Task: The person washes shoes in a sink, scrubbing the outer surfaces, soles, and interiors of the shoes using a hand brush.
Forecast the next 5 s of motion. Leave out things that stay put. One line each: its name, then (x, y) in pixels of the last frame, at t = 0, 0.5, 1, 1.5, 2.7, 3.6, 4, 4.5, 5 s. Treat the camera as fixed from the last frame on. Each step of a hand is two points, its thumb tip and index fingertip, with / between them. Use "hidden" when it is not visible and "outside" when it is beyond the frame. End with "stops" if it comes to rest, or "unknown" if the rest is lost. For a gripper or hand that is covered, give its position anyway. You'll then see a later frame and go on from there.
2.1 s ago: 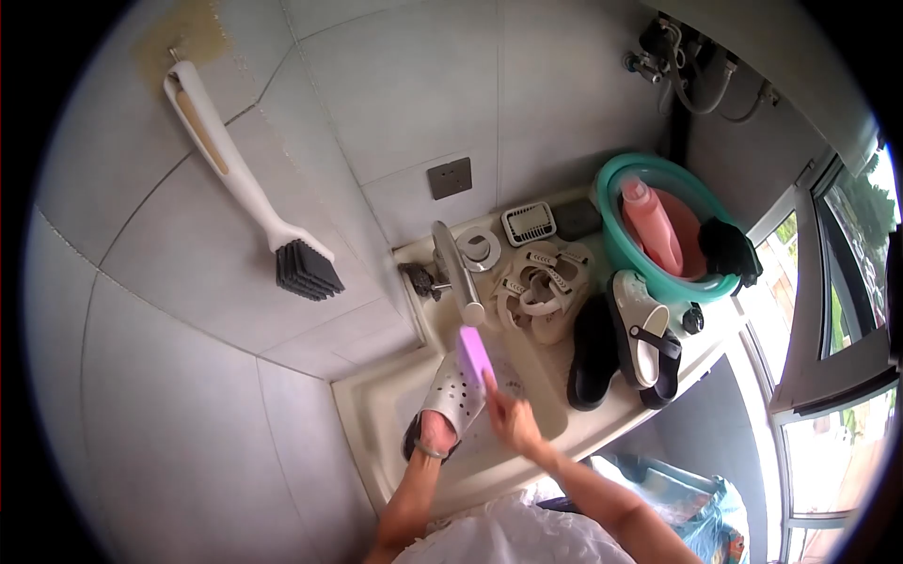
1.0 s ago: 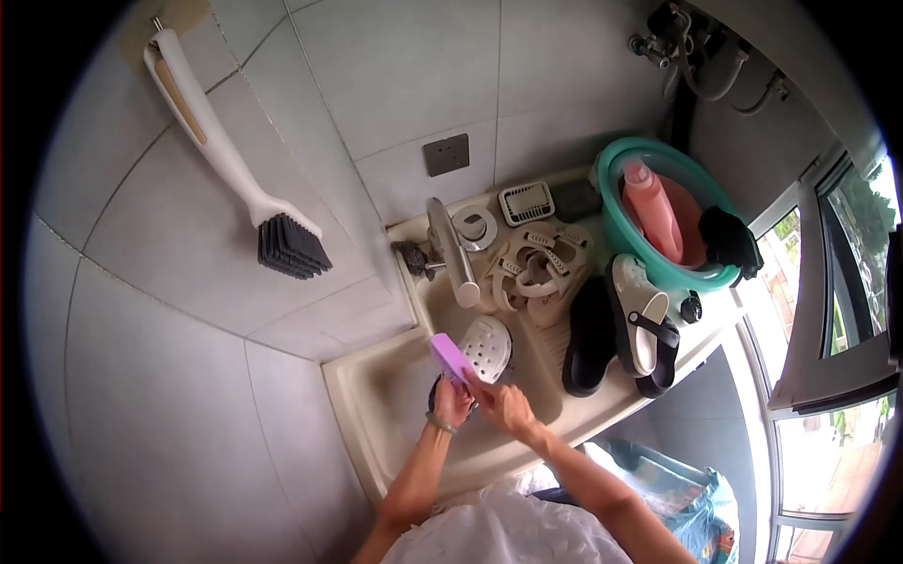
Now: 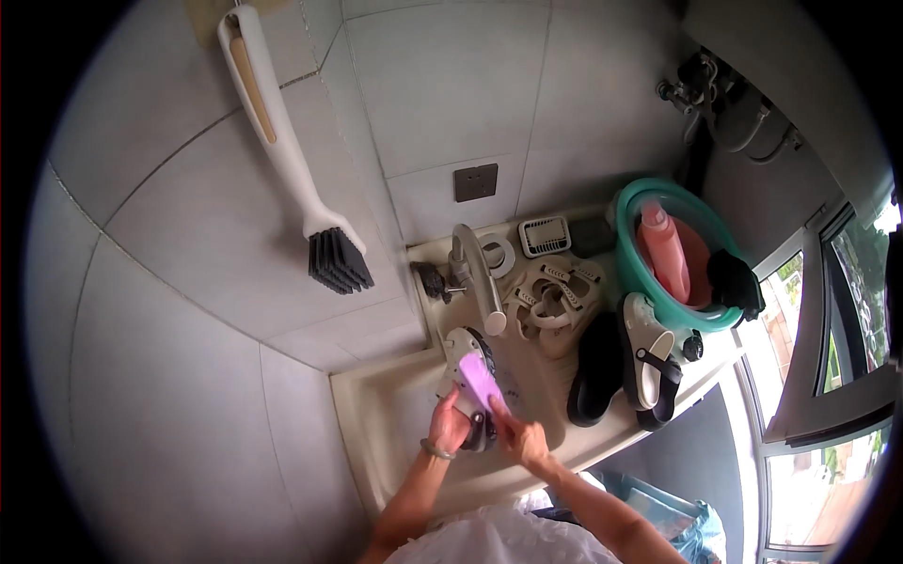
purple hand brush: (483, 385) (494, 361) (488, 350) (484, 350) (483, 385) (494, 387) (486, 367) (472, 390) (484, 412)
white clog with camouflage sole: (468, 381) (466, 384) (474, 397) (467, 399) (477, 408) (473, 392) (478, 394) (469, 401) (467, 396)
left hand: (451, 383)/(468, 372) (454, 390)/(464, 377) (469, 410)/(471, 393) (468, 428)/(447, 410) (487, 405)/(473, 390) (488, 411)/(451, 364) (498, 402)/(464, 373) (480, 411)/(449, 379) (454, 432)/(450, 400)
right hand: (497, 419)/(495, 396) (501, 400)/(502, 374) (501, 385)/(499, 362) (490, 399)/(496, 352) (491, 414)/(487, 393) (502, 407)/(501, 396) (496, 412)/(491, 389) (482, 418)/(479, 398) (500, 436)/(494, 420)

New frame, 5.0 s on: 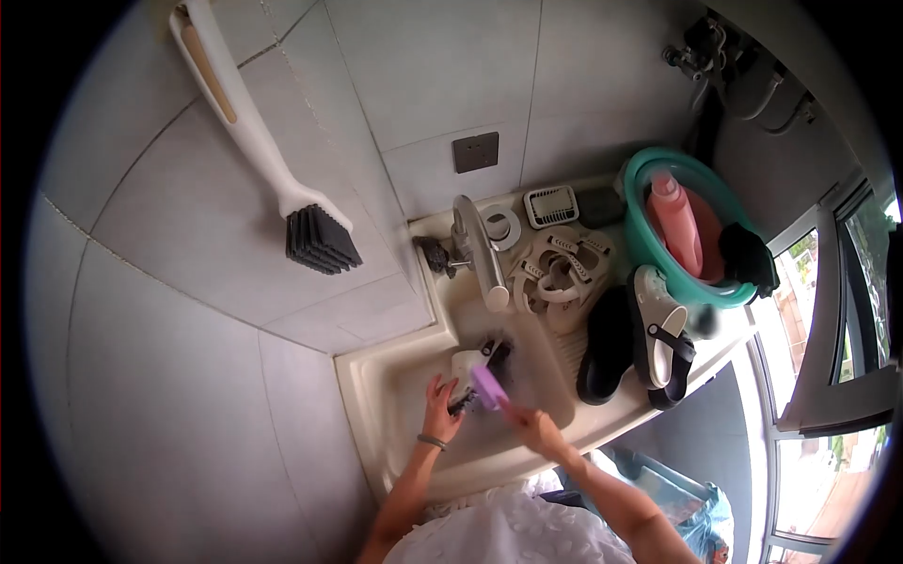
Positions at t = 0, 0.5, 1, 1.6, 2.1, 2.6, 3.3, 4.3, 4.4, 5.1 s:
purple hand brush: (491, 391) (495, 365) (482, 372) (501, 366) (507, 350) (507, 363) (477, 362) (483, 328) (479, 331) (487, 348)
white clog with camouflage sole: (474, 374) (469, 373) (466, 370) (469, 366) (479, 371) (489, 386) (459, 375) (466, 377) (463, 377) (472, 389)
left hand: (461, 411)/(456, 378) (455, 406)/(455, 378) (456, 402)/(451, 374) (457, 402)/(455, 372) (489, 415)/(458, 369) (497, 362)/(478, 350) (479, 365)/(465, 365) (472, 392)/(467, 392) (463, 398)/(458, 395) (461, 384)/(452, 359)
right hand: (507, 415)/(501, 398) (506, 393)/(505, 377) (496, 392)/(494, 386) (511, 393)/(511, 390) (506, 355)/(509, 360) (512, 378)/(512, 375) (490, 388)/(484, 366) (481, 378)/(495, 331) (481, 383)/(491, 334) (494, 389)/(491, 360)

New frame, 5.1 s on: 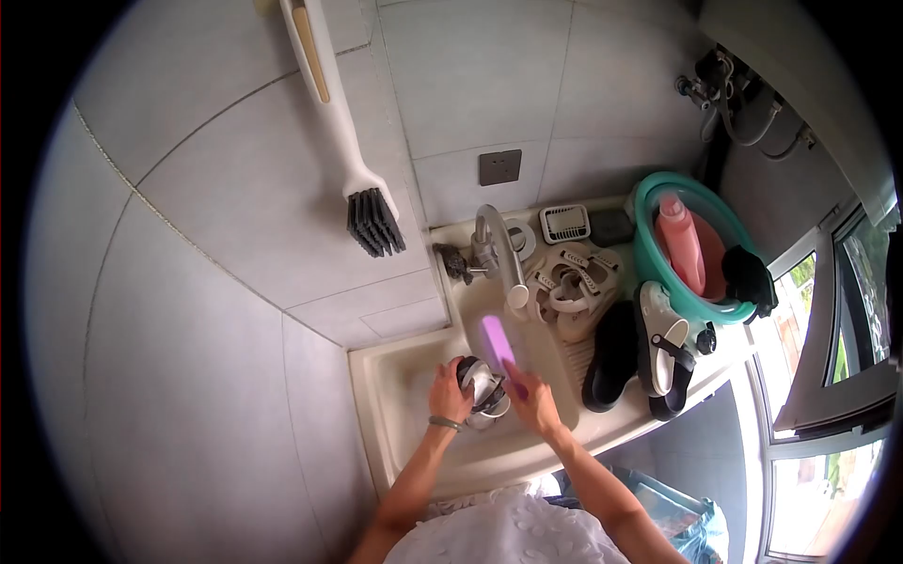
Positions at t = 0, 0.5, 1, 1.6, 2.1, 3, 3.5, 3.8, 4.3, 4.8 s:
purple hand brush: (501, 348) (501, 369) (508, 364) (515, 398) (520, 425) (514, 408) (494, 392) (495, 394) (543, 395) (498, 401)
white clog with camouflage sole: (483, 389) (485, 389) (469, 384) (499, 394) (505, 374) (502, 376) (487, 368) (484, 368) (484, 366) (496, 361)
left hand: (472, 383)/(465, 360) (474, 392)/(465, 366) (452, 380)/(433, 364) (499, 406)/(493, 399) (485, 397)/(494, 393) (481, 395)/(491, 392) (466, 393)/(483, 392) (461, 390)/(476, 387) (450, 385)/(483, 376) (472, 396)/(472, 373)
right hand: (505, 388)/(504, 360) (506, 392)/(505, 377) (514, 391)/(515, 374) (505, 398)/(505, 401) (509, 392)/(506, 395) (501, 402)/(513, 385) (485, 399)/(500, 371) (492, 407)/(503, 388) (563, 419)/(553, 394) (523, 431)/(517, 403)

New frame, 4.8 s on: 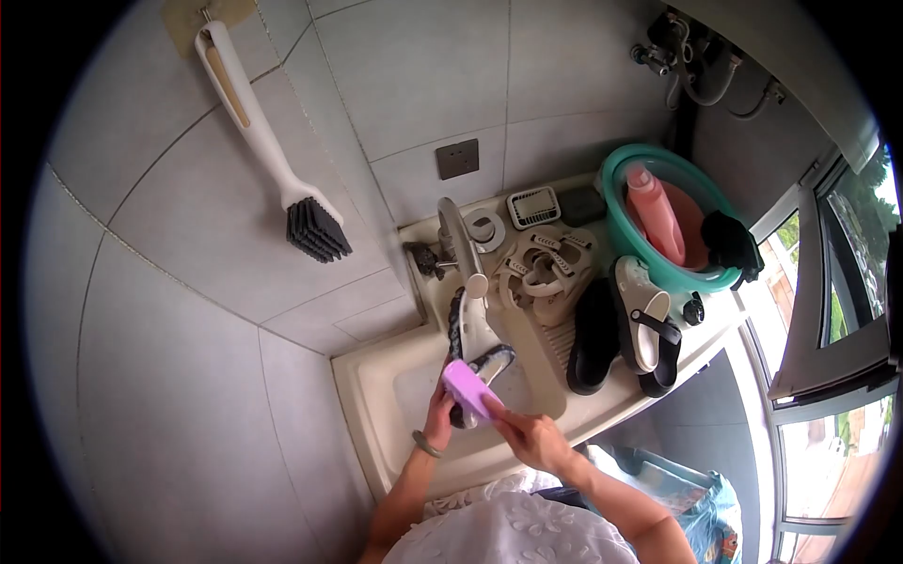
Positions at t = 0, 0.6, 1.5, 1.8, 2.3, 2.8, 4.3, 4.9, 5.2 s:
purple hand brush: (473, 393) (502, 331) (519, 308) (521, 303) (487, 330) (469, 354) (482, 364) (477, 370) (463, 379)
white clog with camouflage sole: (473, 352) (483, 382) (474, 384) (477, 382) (473, 383) (469, 388) (466, 394) (461, 396) (452, 404)
left hand: (452, 390)/(451, 367) (481, 403)/(468, 372) (431, 426)/(448, 383) (448, 385)/(443, 358) (481, 392)/(464, 360) (467, 369)/(458, 353) (462, 421)/(449, 391) stops
right hand: (502, 421)/(492, 394) (509, 360)/(506, 340) (527, 335)/(528, 302) (506, 339)/(528, 304) (485, 350)/(495, 314) (479, 380)/(478, 356) (481, 381)/(483, 379) (482, 384)/(480, 373) (471, 390)/(471, 394)

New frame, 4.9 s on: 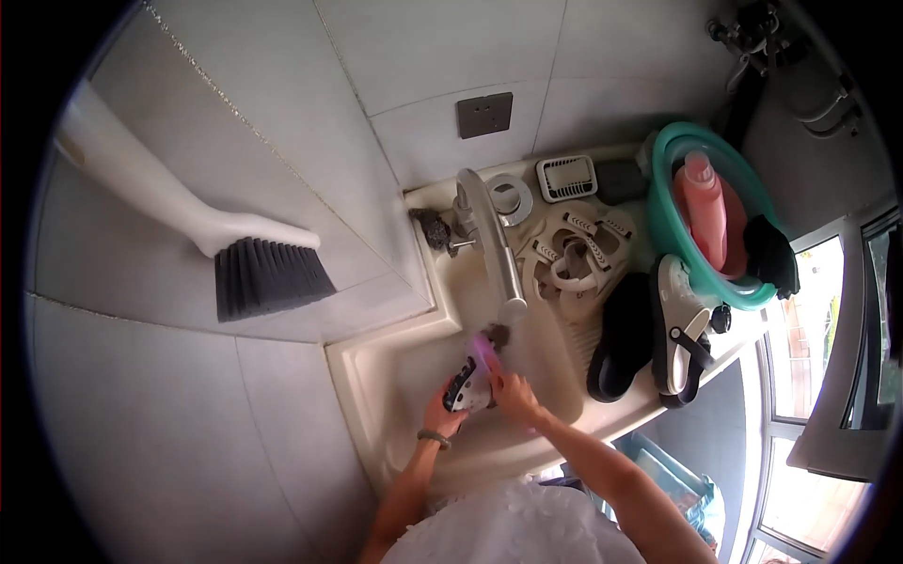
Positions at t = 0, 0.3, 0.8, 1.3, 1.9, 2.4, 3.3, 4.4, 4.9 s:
purple hand brush: (488, 360) (473, 369) (485, 356) (501, 350) (474, 407) (492, 384) (500, 412) (573, 400) (514, 400)
white clog with camouflage sole: (468, 388) (459, 393) (477, 377) (478, 379) (474, 377) (490, 385) (476, 366) (483, 382) (490, 371)
left hand: (467, 412)/(454, 379) (467, 415)/(451, 383) (486, 363)/(472, 352) (476, 373)/(459, 348) (457, 369)/(431, 353) (477, 381)/(490, 384) (455, 401)/(465, 387) (435, 397)/(485, 383) (475, 404)/(485, 393)
right hand: (493, 377)/(491, 363) (480, 383)/(480, 385) (491, 369)/(489, 367) (508, 379)/(507, 353) (488, 421)/(487, 395) (487, 386)/(485, 374) (475, 393)/(480, 362) (586, 428)/(577, 393) (509, 403)/(503, 388)

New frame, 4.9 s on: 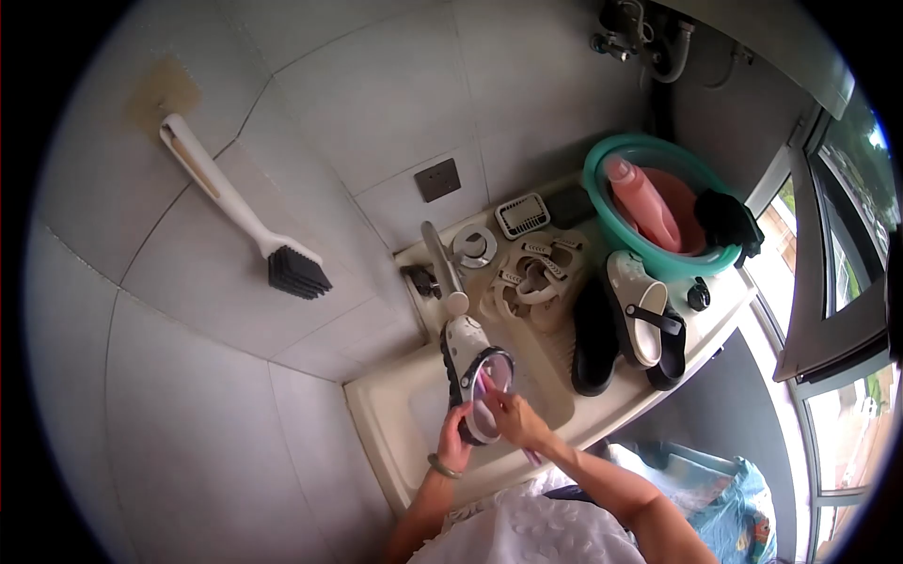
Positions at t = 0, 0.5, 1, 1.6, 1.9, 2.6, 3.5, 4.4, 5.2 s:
purple hand brush: (494, 393) (483, 395) (520, 327) (513, 316) (513, 316) (490, 344) (477, 338) (481, 341) (473, 353)
white clog with camouflage sole: (474, 376) (468, 375) (459, 387) (461, 381) (463, 379) (464, 385) (462, 395) (457, 387) (474, 406)
left hand: (465, 406)/(474, 397) (442, 387)/(466, 383) (417, 405)/(454, 391) (424, 401)/(444, 396) (457, 408)/(430, 389) (469, 404)/(465, 399) (446, 409)/(456, 408) (467, 398)/(430, 367) (479, 388)/(449, 360)
right hand: (488, 394)/(484, 386) (502, 424)/(495, 394) (519, 354)/(530, 326) (492, 349)/(518, 308) (489, 343)/(513, 311) (498, 378)/(489, 362) (488, 367)/(480, 346) (466, 348)/(475, 318) (481, 373)/(478, 351)

